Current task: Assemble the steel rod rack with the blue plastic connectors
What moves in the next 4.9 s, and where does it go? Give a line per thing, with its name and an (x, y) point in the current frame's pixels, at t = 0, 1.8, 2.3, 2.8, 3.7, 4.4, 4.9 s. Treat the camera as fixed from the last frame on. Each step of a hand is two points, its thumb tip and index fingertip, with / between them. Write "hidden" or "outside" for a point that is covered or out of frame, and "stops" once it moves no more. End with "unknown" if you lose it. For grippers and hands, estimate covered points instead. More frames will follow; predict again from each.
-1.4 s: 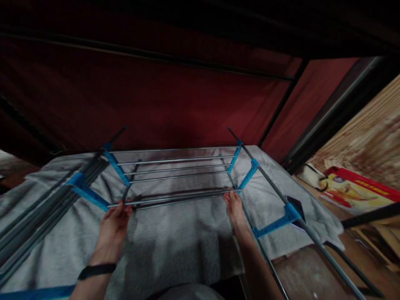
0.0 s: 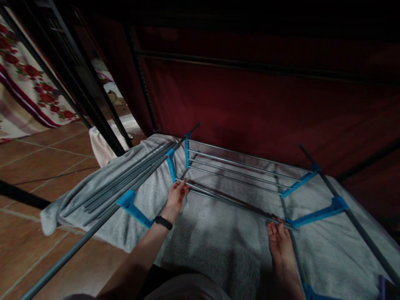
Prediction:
steel rod: (230, 201) (231, 201) (227, 200) (225, 198) (225, 198) (226, 198) (223, 196)
steel rod: (230, 203) (231, 203) (227, 203) (225, 201) (225, 200) (226, 201) (222, 199)
left hand: (185, 181)/(183, 184) (218, 205)/(231, 200) (199, 219)/(202, 210) (198, 217)/(200, 205) stops

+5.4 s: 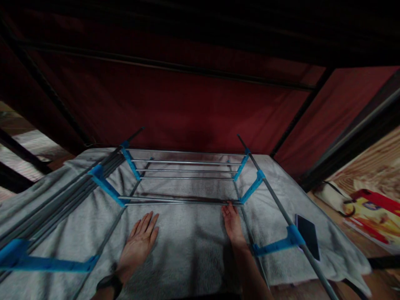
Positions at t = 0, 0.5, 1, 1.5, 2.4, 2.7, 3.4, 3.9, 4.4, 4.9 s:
right hand: (230, 206)/(231, 206) (231, 204)/(231, 203) (233, 201)/(232, 202) (229, 201)/(227, 200) (244, 199)/(242, 194) stops

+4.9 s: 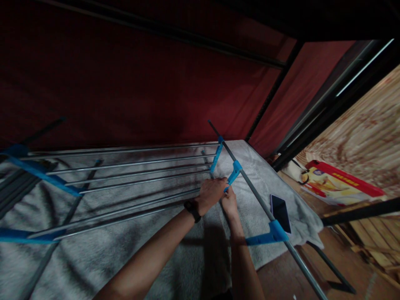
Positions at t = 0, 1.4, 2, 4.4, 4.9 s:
steel rod: (135, 209) (133, 213) (134, 212) (156, 208) (156, 208)
left hand: (228, 186)/(226, 185) (223, 192)/(224, 189) (223, 192)/(224, 188) (24, 241)/(39, 237) (27, 241)/(39, 236)
right hand: (221, 192)/(220, 186) (222, 193)/(219, 188) (222, 193)/(219, 188) (222, 193)/(224, 190) (222, 193)/(225, 194)

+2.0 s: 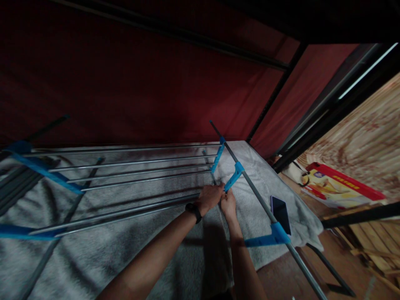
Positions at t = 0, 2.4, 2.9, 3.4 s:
steel rod: (135, 211) (157, 207) stops
left hand: (223, 193)/(224, 189) (26, 237)/(41, 234) (29, 238)/(41, 233) (28, 236)/(1, 230)
right hand: (222, 193)/(220, 188) (223, 193)/(225, 191) (222, 193)/(226, 195) unknown

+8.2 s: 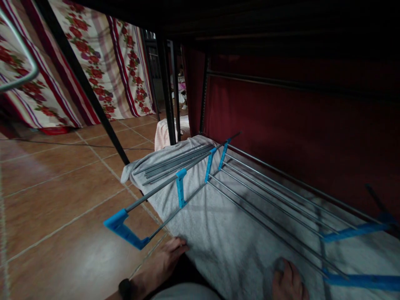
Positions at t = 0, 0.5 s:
left hand: (178, 254)/(190, 254) (136, 214)/(137, 212)

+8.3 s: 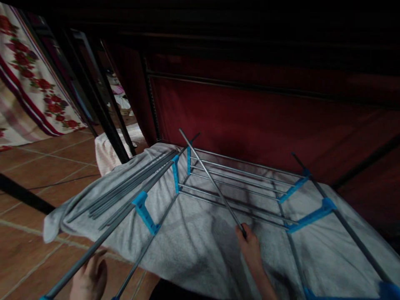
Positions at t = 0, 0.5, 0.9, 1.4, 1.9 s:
steel rod: (211, 180) (216, 182) (216, 190) (206, 195) (212, 200)
right hand: (237, 228)/(236, 232) (236, 232)/(235, 239) (238, 237)/(237, 240) (241, 242)/(238, 245) (252, 244)/(252, 240)

